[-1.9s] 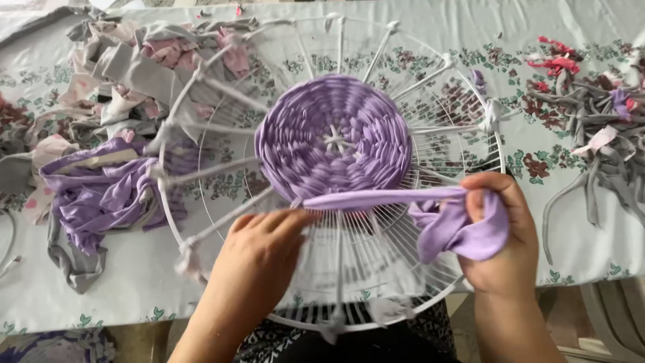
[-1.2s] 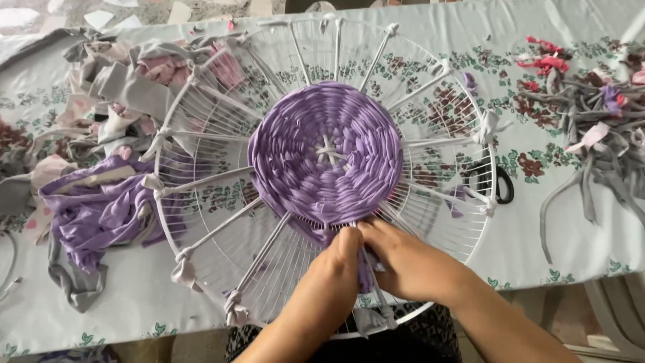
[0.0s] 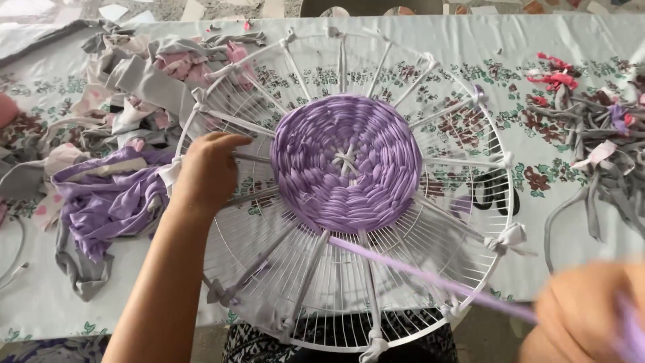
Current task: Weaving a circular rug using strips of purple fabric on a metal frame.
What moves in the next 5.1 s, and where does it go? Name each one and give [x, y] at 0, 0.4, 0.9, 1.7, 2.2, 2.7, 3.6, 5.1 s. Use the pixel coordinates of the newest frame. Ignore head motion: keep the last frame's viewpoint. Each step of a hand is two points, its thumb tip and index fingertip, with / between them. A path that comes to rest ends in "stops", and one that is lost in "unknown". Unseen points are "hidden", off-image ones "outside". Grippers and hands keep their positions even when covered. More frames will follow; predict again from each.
round white wire frame with purple woven rug: [346, 160] [343, 156] [346, 158] [328, 150] [333, 148] [324, 137] [339, 142] [346, 137]
long purple fabric strip: [494, 302] [412, 238] [395, 288] [394, 247] [379, 249] [397, 255] [354, 233] [372, 253]
left hand: [227, 158]/[251, 140] [392, 257]/[408, 217] [391, 277]/[391, 271] [371, 256]/[382, 242] [360, 257]/[369, 246] [265, 198]/[287, 189] [360, 264]/[360, 242] [375, 272]/[384, 266]
right hand: [636, 332]/[625, 350] [417, 266]/[416, 220] [405, 282]/[381, 234] [395, 246]/[390, 233] [403, 258]/[363, 212] [425, 245]/[402, 234] [363, 260]/[359, 257] [399, 255]/[379, 242]

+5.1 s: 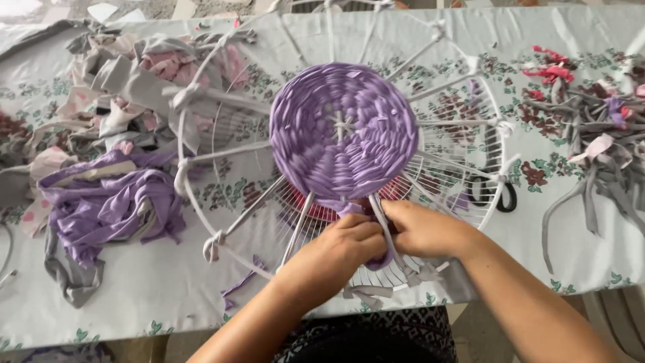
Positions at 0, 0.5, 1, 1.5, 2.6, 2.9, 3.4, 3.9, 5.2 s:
round white wire frame with purple woven rug: [342, 125] [316, 123] [330, 125] [327, 127] [328, 125] [330, 129] [324, 117] [333, 130] [335, 122]
long purple fabric strip: [369, 242] [463, 162] [353, 214] [368, 248] [379, 229] [374, 234] [398, 221] [398, 190] [386, 230]
left hand: [372, 259]/[381, 254] [251, 201]/[261, 186] [346, 219]/[343, 217] [359, 255]/[364, 258] [354, 236]/[361, 216] [334, 232]/[358, 215] [273, 198]/[261, 165] [289, 173]/[292, 180] [317, 246]/[316, 210]
right hand: [396, 244]/[376, 231] [496, 165]/[487, 145] [379, 232]/[369, 225] [368, 251]/[356, 227] [408, 213]/[390, 201] [397, 228]/[386, 226] [407, 199]/[392, 188] [413, 201]/[395, 180] [414, 256]/[398, 248]

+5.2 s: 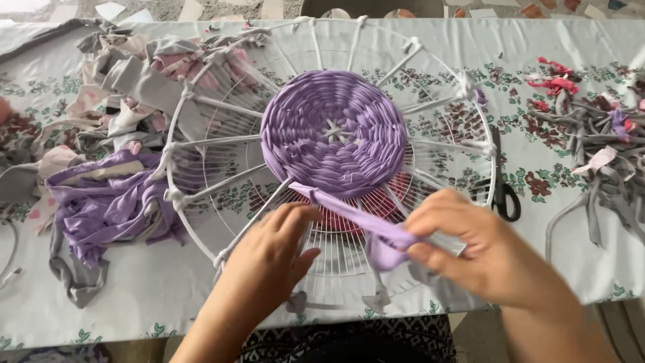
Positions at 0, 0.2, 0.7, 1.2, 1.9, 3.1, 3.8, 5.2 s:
long purple fabric strip: [383, 237] [353, 258] [359, 263] [357, 257] [346, 279] [333, 226] [335, 241] [351, 248]
left hand: [315, 252]/[315, 216] [353, 283]/[356, 237] [337, 257]/[339, 257] [329, 238]/[329, 221] [342, 237]/[339, 227] [301, 240]/[304, 246] [279, 165]/[285, 170] [316, 254]/[329, 217]
right hand: [410, 263]/[395, 255] [363, 282]/[358, 268] [377, 263]/[364, 243] [394, 271]/[379, 262] [354, 266]/[335, 234] [368, 233]/[347, 224] [331, 221]/[335, 218] [362, 249]/[362, 224]

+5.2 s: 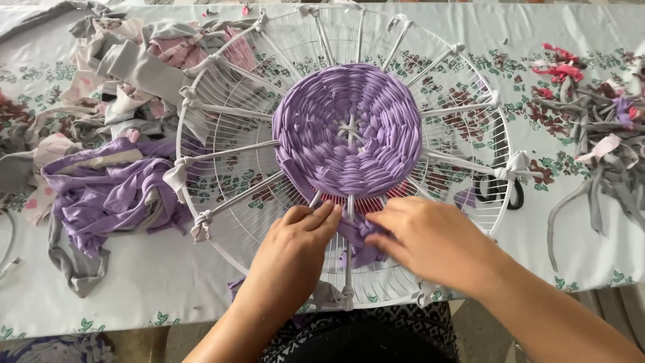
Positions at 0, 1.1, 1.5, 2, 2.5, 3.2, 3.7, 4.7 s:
round white wire frame with purple woven rug: [349, 129] [351, 129] [345, 133] [353, 133] [364, 139] [362, 137] [345, 135] [352, 135]
long purple fabric strip: [361, 239] [362, 237] [347, 239] [400, 246] [415, 238] [367, 238] [459, 186] [442, 225]
left hand: [325, 245]/[338, 207] [357, 262]/[362, 254] [345, 259]/[361, 247] [283, 184]/[265, 177] [312, 223]/[312, 179] [352, 236]/[352, 234] [284, 195]/[298, 188] [276, 182]/[285, 159]
right hand: [371, 240]/[371, 214] [369, 270]/[371, 260] [357, 274]/[365, 245] [413, 251]/[405, 253] [417, 244]/[418, 245] [375, 267]/[372, 238] [531, 171]/[511, 156] [467, 220]/[458, 226]

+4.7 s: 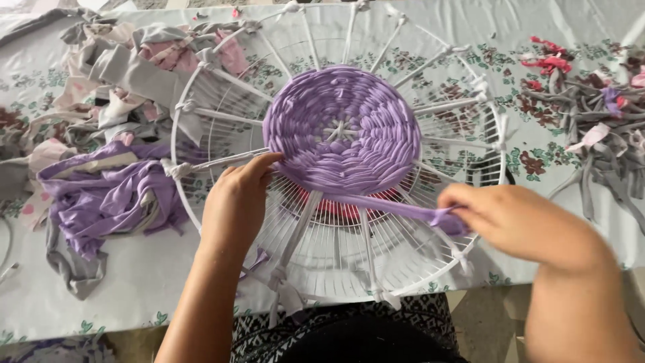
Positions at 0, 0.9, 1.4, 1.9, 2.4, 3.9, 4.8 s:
round white wire frame with purple woven rug: [341, 130] [330, 128] [332, 134] [327, 125] [329, 125] [327, 120] [328, 117]
long purple fabric strip: [433, 216] [352, 251] [361, 235] [371, 218] [400, 220] [381, 193] [360, 245]
left hand: [267, 180]/[276, 156] [343, 250]/[349, 237] [354, 244]/[348, 205] [293, 200]/[301, 178] [384, 235]/[386, 217] [304, 200]/[310, 176] [344, 218]/[344, 217]
right hand: [457, 210]/[449, 217] [364, 275]/[344, 253] [374, 245]/[360, 240] [384, 224]/[367, 211] [398, 233]/[381, 210] [409, 197]/[408, 205] [355, 209]/[343, 198]

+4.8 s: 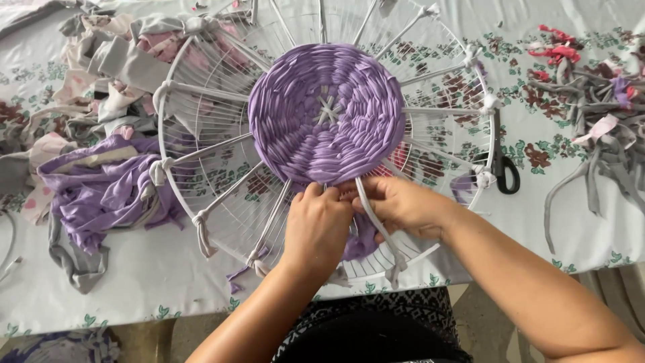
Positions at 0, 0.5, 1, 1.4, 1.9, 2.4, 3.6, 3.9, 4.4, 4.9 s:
round white wire frame with purple woven rug: [326, 111] [317, 99] [326, 98] [331, 102] [332, 115] [334, 117] [337, 110] stops
long purple fabric strip: [360, 240] [392, 199] [383, 195] [362, 236] [389, 210] [379, 184] [403, 133] [414, 132] [395, 137] [412, 142]
left hand: [344, 213]/[343, 212] [269, 199]/[278, 186] [352, 194]/[360, 191] [345, 209]/[348, 209] [275, 219]/[281, 214] [349, 203]/[352, 183] [410, 157]/[404, 142] [415, 156]/[410, 136] [405, 142]/[428, 93] [404, 157]/[404, 153]
right hand: [354, 203]/[342, 193] [395, 198]/[402, 205] [394, 181]/[402, 209] [357, 230]/[344, 208] [396, 211]/[401, 219] [398, 187]/[397, 182] [443, 141]/[420, 125] [417, 143]/[429, 135] [410, 146]/[417, 138] [416, 147]/[418, 140]

